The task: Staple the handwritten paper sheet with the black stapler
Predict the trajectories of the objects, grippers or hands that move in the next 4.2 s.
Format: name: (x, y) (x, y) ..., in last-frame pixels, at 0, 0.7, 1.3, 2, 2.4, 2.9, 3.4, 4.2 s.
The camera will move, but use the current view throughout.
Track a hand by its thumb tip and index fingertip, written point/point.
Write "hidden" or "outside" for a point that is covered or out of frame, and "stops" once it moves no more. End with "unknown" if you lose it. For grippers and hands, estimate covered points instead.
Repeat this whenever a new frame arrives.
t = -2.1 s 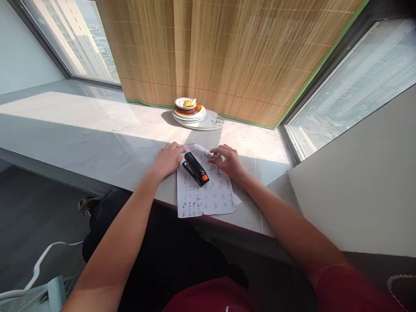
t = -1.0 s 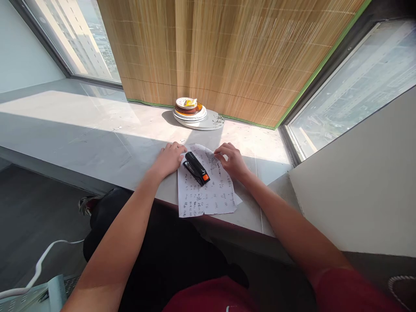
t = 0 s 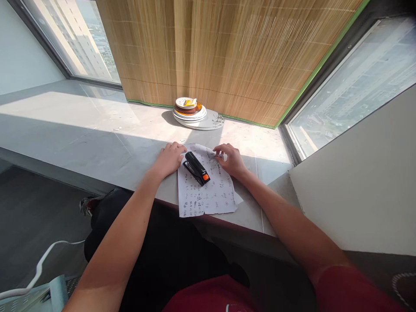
right hand: (218, 156)/(213, 153) (219, 158)/(213, 153) (218, 158)/(213, 153) (226, 146)/(223, 147) (223, 154)/(219, 152) (217, 158)/(219, 150) (216, 156)/(212, 152) (194, 178)/(193, 164)

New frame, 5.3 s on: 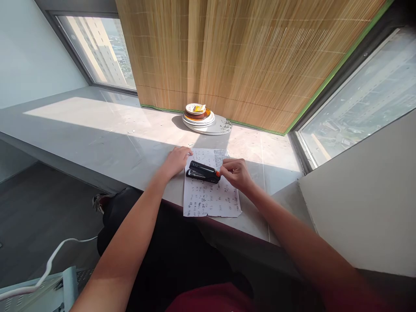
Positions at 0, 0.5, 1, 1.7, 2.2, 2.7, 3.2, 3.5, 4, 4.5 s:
black stapler with orange button: (203, 172) (203, 172) (204, 170) (209, 162) (212, 160) (208, 170) (204, 178) stops
left hand: (186, 155)/(193, 156) (183, 152)/(190, 155) (184, 147)/(190, 147) (191, 150)/(197, 151) (189, 150)/(194, 150) (187, 150)/(192, 148) (198, 158)/(197, 154) (202, 161)/(200, 158) (202, 163)/(200, 156) (183, 143)/(183, 145)
right hand: (222, 169)/(232, 178) (219, 169)/(229, 178) (205, 175)/(207, 174) (217, 166)/(205, 162) (218, 164)/(214, 158) (206, 175)/(209, 170) (202, 185)/(207, 180) (203, 179)/(197, 167) (203, 175)/(197, 163) (220, 157)/(216, 149)

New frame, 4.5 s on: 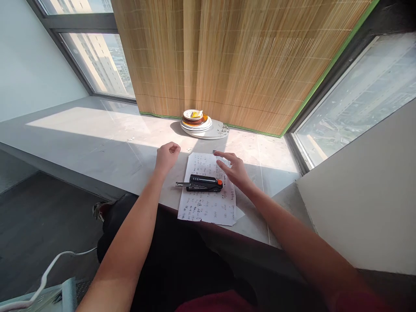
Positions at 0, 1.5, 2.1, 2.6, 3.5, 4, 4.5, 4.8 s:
black stapler with orange button: (204, 184) (204, 184) (204, 184) (203, 183) (211, 167) (210, 167) (216, 165) (214, 171)
left hand: (182, 148)/(181, 150) (184, 150)/(185, 148) (193, 161)/(193, 162) (196, 153)/(191, 154) (190, 150)/(191, 148) (201, 166)/(200, 155) (197, 164)/(196, 162) (202, 174)/(199, 169)
right hand: (217, 161)/(213, 153) (233, 155)/(227, 154) (232, 164)/(227, 165) (202, 185)/(198, 173) (213, 170)/(211, 161) (212, 171)/(210, 162) (217, 168)/(215, 159) (214, 173)/(211, 167)

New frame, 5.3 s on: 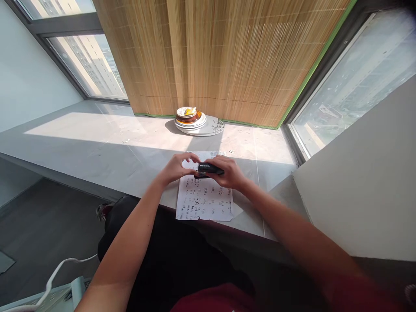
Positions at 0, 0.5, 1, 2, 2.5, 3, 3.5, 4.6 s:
black stapler with orange button: (209, 170) (240, 159) (228, 162) (217, 166) (217, 166) (213, 167) (220, 153) (207, 170)
handwritten paper sheet: (205, 186) (194, 185) (193, 185) (192, 187) (190, 187) (192, 187) (185, 193) (185, 193)
left hand: (201, 171)/(200, 164) (200, 175)/(201, 170) (207, 186)/(216, 175) (210, 188)/(217, 176) (210, 188)/(218, 176) (209, 187)/(217, 176) (189, 152)/(192, 158) (171, 145)/(173, 156)
right hand: (207, 173)/(204, 165) (234, 162)/(233, 155) (223, 166)/(219, 160) (215, 166)/(208, 163) (216, 168)/(208, 165) (216, 168)/(212, 167) (220, 157)/(224, 157) (206, 156)/(212, 147)

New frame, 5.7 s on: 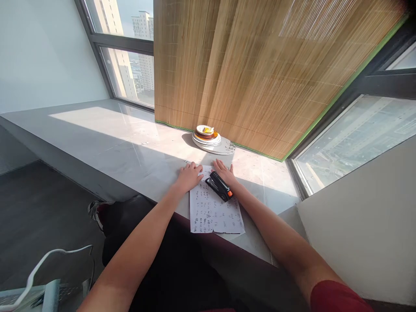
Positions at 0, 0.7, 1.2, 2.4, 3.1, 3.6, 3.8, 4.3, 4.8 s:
handwritten paper sheet: (214, 201) (222, 199) (227, 199) (227, 198) (225, 198) (224, 198) (224, 198) (220, 197) (220, 197)
left hand: (202, 175)/(202, 173) (201, 175)/(202, 173) (205, 175)/(206, 175) (206, 177)/(207, 176) (206, 177)/(207, 176) (205, 177)/(207, 176) (205, 177)/(207, 176) (206, 177)/(207, 176) (193, 176)/(208, 173)
right hand: (212, 170)/(212, 161) (222, 178)/(218, 172) (223, 175)/(222, 174) (225, 175)/(228, 176) (225, 175)/(227, 176) (224, 175)/(228, 177) (224, 175)/(228, 176) (239, 163)/(239, 166) (217, 189)/(214, 183)

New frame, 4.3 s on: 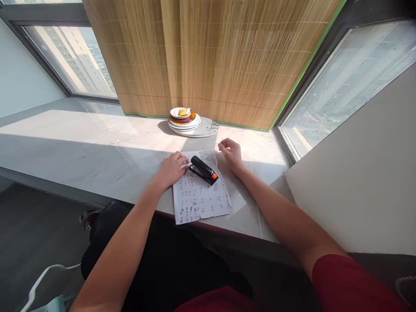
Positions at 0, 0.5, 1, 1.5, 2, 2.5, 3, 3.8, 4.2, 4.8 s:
black stapler with orange button: (203, 171) (195, 170) (200, 173) (199, 171) (199, 171) (198, 170) (199, 156) (198, 156) (204, 155) (202, 183)
left hand: (187, 166)/(189, 164) (174, 168)/(190, 161) (177, 168)/(189, 160) (177, 167)/(188, 161) (177, 168)/(188, 161) (178, 165)/(188, 161) (179, 153)/(186, 145) (180, 157)/(188, 152) (178, 157)/(186, 151) (186, 158)/(187, 156)
right hand: (219, 143)/(220, 147) (199, 176)/(195, 171) (214, 166)/(227, 170) (213, 165)/(222, 170) (214, 171)/(221, 169) (199, 174)/(199, 166) (206, 161)/(195, 154) (204, 164)/(187, 159) (208, 158)/(199, 152) (194, 175)/(195, 170)

